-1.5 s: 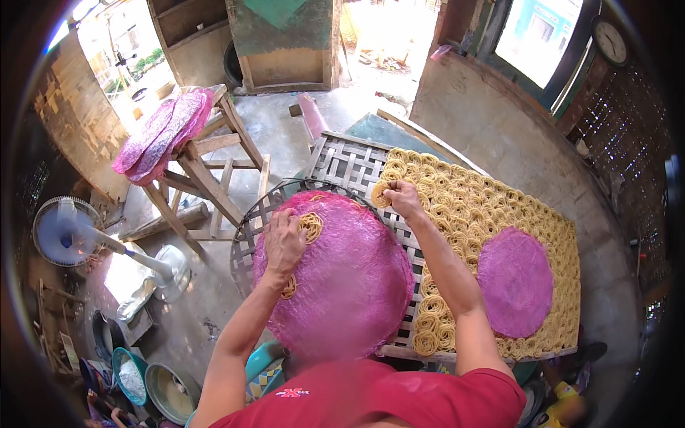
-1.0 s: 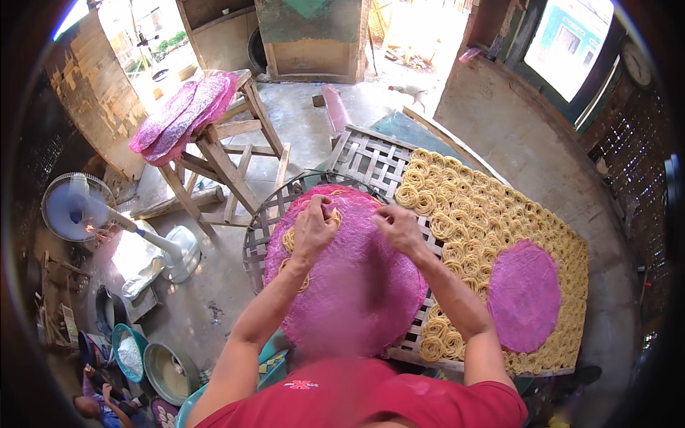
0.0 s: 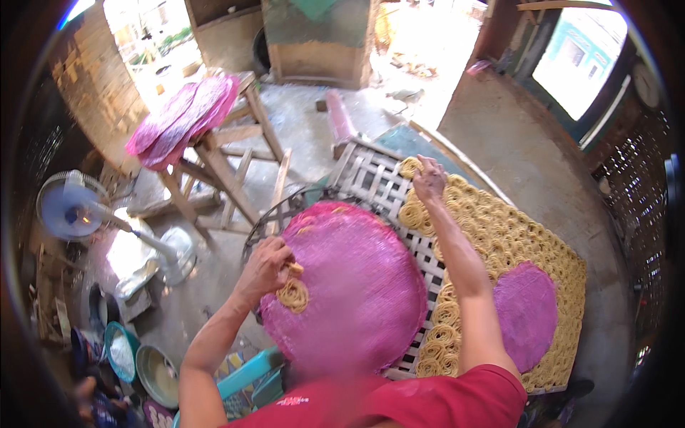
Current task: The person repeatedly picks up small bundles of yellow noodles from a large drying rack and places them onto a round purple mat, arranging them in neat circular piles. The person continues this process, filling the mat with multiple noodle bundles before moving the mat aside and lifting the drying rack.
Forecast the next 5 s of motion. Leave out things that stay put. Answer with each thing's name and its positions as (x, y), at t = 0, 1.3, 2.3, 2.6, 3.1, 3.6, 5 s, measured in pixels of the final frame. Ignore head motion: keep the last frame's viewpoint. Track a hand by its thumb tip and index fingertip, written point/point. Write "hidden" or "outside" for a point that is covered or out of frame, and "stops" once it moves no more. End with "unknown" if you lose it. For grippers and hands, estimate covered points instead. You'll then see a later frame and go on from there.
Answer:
pink round mat: (345, 287) (345, 287) (345, 287) (345, 287) (342, 294) (334, 313) (527, 326)
yellow noodle bundle: (293, 267) (406, 198) (402, 193) stops
yellow noodle bundle: (292, 295) (291, 307) (411, 215) stops
left hand: (284, 265)/(289, 259) (291, 309)/(290, 293) (277, 314)/(267, 297) (283, 308)/(274, 290) (283, 312)/(273, 296) (278, 309)/(269, 293) (352, 313)/(359, 296)
right hand: (416, 166)/(420, 157) (399, 194)/(397, 187) (411, 210)/(417, 201) (379, 252)/(395, 238) (387, 246)/(391, 244) (354, 330)/(354, 327) (515, 362)/(516, 361)

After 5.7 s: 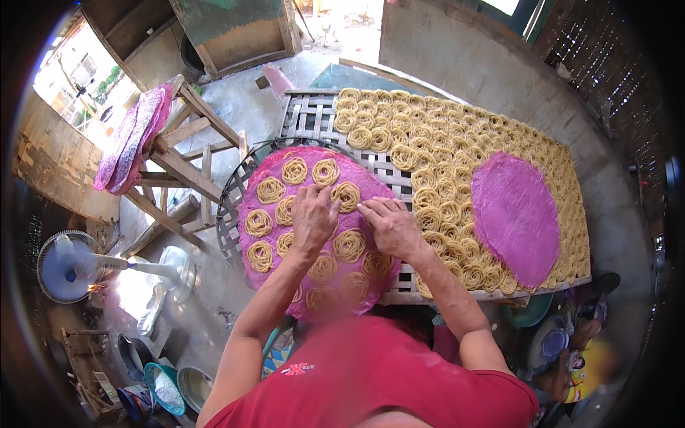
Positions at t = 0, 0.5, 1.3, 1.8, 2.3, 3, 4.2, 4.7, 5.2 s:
yellow noodle bundle: (384, 223) (386, 226) (338, 98) (324, 95) (324, 95) (324, 95) (324, 95) hidden hidden
yellow noodle bundle: (346, 197) (349, 196) (341, 187) (304, 146) (327, 112) (324, 109) (324, 109) hidden hidden
yellow noodle bundle: (294, 170) (294, 170) (294, 170) (297, 174) (300, 176) (345, 146) (324, 124) stops
yellow noodle bundle: (325, 172) (325, 172) (325, 172) (325, 172) (325, 172) hidden (342, 118) (313, 96) (303, 94)
left hand: (337, 204)/(329, 189) (343, 194)/(344, 182) (350, 196)/(342, 187) (314, 150)/(302, 143) (299, 183)/(288, 173) (349, 166)/(340, 150) (274, 192)/(259, 186) (276, 200)/(265, 187) (284, 197)/(275, 187)
right hand: (373, 221)/(363, 209) (390, 217)/(389, 211) (342, 88)/(341, 90) (320, 122)/(316, 116) (329, 108)/(327, 103) (342, 135)/(342, 141) (354, 120)/(353, 119) (321, 95)/(321, 91) (310, 178)/(306, 172)

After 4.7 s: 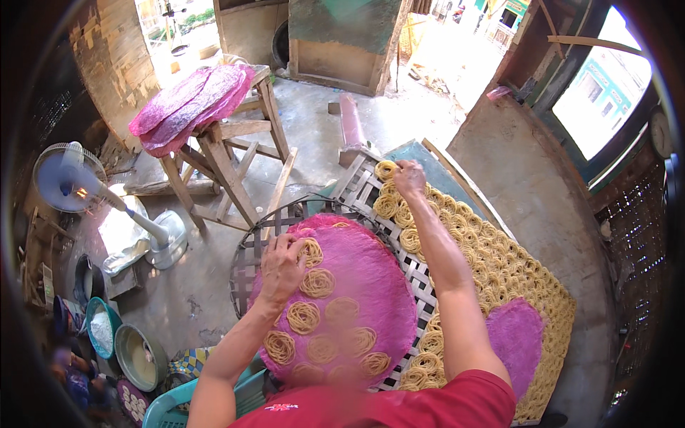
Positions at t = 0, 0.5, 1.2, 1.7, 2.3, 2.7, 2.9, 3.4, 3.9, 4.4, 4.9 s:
yellow noodle bundle: (309, 253) (312, 253) (312, 250) (272, 229) (351, 226) (373, 177) (377, 181) (373, 183) (373, 183) hidden hidden
yellow noodle bundle: (317, 282) (317, 282) (319, 289) (371, 163) (371, 160) (371, 160) (371, 160) (371, 160) (371, 160) hidden hidden
yellow noodle bundle: (279, 276) (279, 276) (279, 276) (279, 276) (279, 276) (286, 280) (287, 283) (281, 286) (325, 213) (363, 169) (361, 170)
yellow noodle bundle: (267, 311) (267, 311) (267, 311) (267, 311) (267, 311) (267, 311) (267, 311) (267, 311) (269, 311) (267, 318) (315, 317)
left hand: (307, 258)/(302, 241) (314, 259)/(311, 245) (306, 257)/(306, 248) (258, 223)/(271, 222) (331, 228)/(335, 216) (287, 281)/(289, 262) (282, 284)/(286, 274) (274, 284)/(278, 275) (267, 312)/(274, 297) (260, 317)/(267, 305) (302, 326)/(303, 296)
right hand: (393, 169)/(394, 164) (350, 258)/(349, 249) (329, 291)/(326, 280) (374, 161)/(374, 156) (355, 218)/(352, 210) (381, 177)/(376, 172) (389, 176)/(390, 168) (302, 289)/(298, 272) (332, 220)/(332, 216) (365, 170)/(374, 161) (324, 317)/(319, 302)

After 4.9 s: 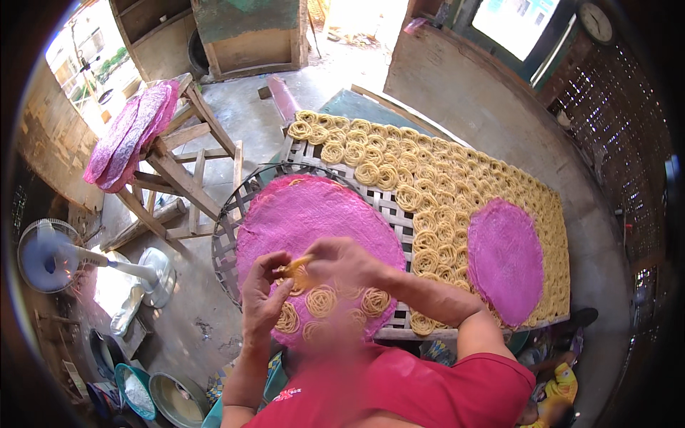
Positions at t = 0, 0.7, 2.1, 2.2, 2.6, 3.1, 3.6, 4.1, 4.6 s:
pink round mat: (319, 260) (317, 261) (314, 266) (313, 267) (303, 257) (300, 254) (273, 287) (280, 291) (288, 297)
round woven bamboo tray: (301, 247) (301, 247) (301, 247) (301, 247) (301, 247) (294, 249) (270, 287) (276, 291) (277, 296)
yellow noodle bundle: (296, 267) (366, 175) (366, 175) (366, 175) hidden hidden hidden hidden hidden
yellow noodle bundle: (375, 302) (375, 302) (375, 300) (375, 301) (366, 268) (366, 265) (329, 255) (324, 268) (387, 236)
yellow noodle bundle: (325, 260) (325, 260) (325, 259) (324, 259) (306, 239) (306, 237) (264, 272) (267, 284) (269, 282)
yellow noodle bundle: (352, 322) (352, 322) (352, 323) (351, 322) (349, 294) (349, 294) (335, 289) (338, 295) (338, 295)
yellow noodle bundle: (348, 287) (348, 287) (344, 287) (342, 288) (324, 265) (329, 262) (290, 279) (306, 309) (306, 309)
yellow noodle bundle: (321, 302) (321, 302) (319, 301) (318, 302) (309, 282) (310, 280) (295, 302) (307, 314) (307, 314)
yellow noodle bundle: (317, 333) (317, 333) (318, 335) (318, 336) (316, 313) (319, 312) (325, 323) (335, 329) (335, 329)
yellow noodle bundle: (290, 278) (290, 278) (290, 279) (290, 279) (277, 264) (278, 264) (261, 310) (274, 323) (274, 323)
yellow noodle bundle: (286, 317) (286, 317) (277, 317) (276, 318) (272, 307) (275, 307) (287, 345) (307, 355) (307, 355)
left hand: (291, 285)/(281, 255) (262, 317)/(260, 310) (283, 321)/(277, 311) (282, 318)/(275, 308) (276, 311)/(263, 304) (225, 279)/(232, 275) (239, 357)/(240, 348) (260, 369)/(270, 370) (279, 284)/(269, 274)
right hand: (307, 268)/(299, 257) (373, 240)/(375, 228) (374, 225)/(383, 217) (372, 220)/(380, 214) (349, 189)/(358, 178) (364, 218)/(377, 208) (306, 213)/(311, 201) (329, 270)/(317, 263) (391, 232)/(390, 224)

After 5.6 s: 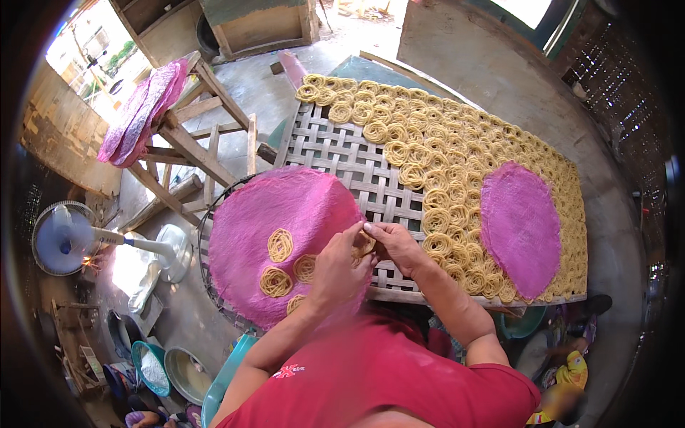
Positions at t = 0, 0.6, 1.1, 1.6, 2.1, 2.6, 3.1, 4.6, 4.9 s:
yellow noodle bundle: (364, 243) (386, 174) (391, 171) (391, 171) (391, 171) (391, 171) (391, 171) hidden hidden
yellow noodle bundle: hidden (347, 252) (352, 249) (353, 268) (423, 215) (414, 195) (414, 193) hidden hidden
yellow noodle bundle: (279, 245) (279, 245) (279, 245) (279, 245) (286, 244) (289, 244) (395, 220) (394, 192) (394, 192)
yellow noodle bundle: (306, 269) (306, 269) (306, 269) (306, 269) (306, 269) (306, 269) (306, 269) (401, 241) (410, 217)
left hand: (366, 254)/(362, 229) (341, 257)/(338, 239) (349, 257)/(343, 240) (333, 263)/(326, 248) (276, 250)/(274, 235) (288, 244)/(285, 233) (360, 274)/(367, 254) (336, 293)/(334, 277) (339, 288)/(336, 272)
right hand: (364, 229)/(357, 234) (399, 168)/(396, 164) (363, 253)/(356, 236) (370, 266)/(365, 260) (431, 216)/(433, 210) (424, 191)/(430, 181) (397, 218)/(391, 217) (406, 246)/(406, 239) (418, 217)/(421, 205)

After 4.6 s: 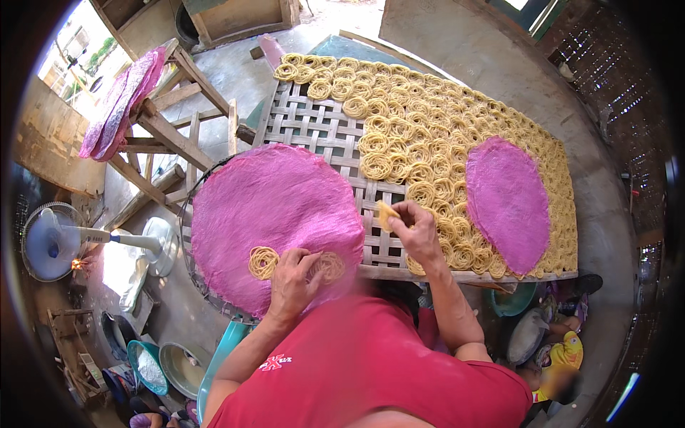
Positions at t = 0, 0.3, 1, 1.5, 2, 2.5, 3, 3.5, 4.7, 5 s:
pink round mat: (277, 228) (277, 228) (277, 228) (277, 228) (277, 228) (277, 228) (277, 228) (277, 228) (280, 236) (301, 216)
yellow noodle bundle: (385, 216) (393, 191) (394, 190) (394, 190) hidden hidden hidden hidden hidden hidden
yellow noodle bundle: (330, 267) (330, 267) (323, 273) (381, 236) (370, 188) (370, 188) (370, 188) (370, 188) (370, 188) hidden
yellow noodle bundle: (263, 262) (263, 262) (268, 262) (271, 267) (275, 289) (354, 256) (394, 212) (395, 211) (395, 211) hidden
yellow noodle bundle: (293, 292) (293, 292) (293, 292) (293, 292) (293, 292) (292, 292) (292, 292) hidden (390, 230) hidden
left hand: (321, 273)/(318, 255) (324, 268)/(320, 250) (263, 269)/(265, 248) (261, 272)/(262, 263) (271, 303)/(271, 291) (324, 277)/(325, 257) (289, 297)/(285, 279) (292, 299)/(284, 286) (262, 262)/(244, 236) (246, 255)/(230, 230)
right hand: (391, 221)/(390, 214) (402, 192)/(405, 179) (332, 271)/(328, 265) (388, 227)/(382, 221) (380, 182)/(382, 171) (359, 262)/(352, 244) (399, 214)/(402, 198) (305, 296)/(298, 288) (362, 241)/(370, 236) (388, 202)/(391, 201)

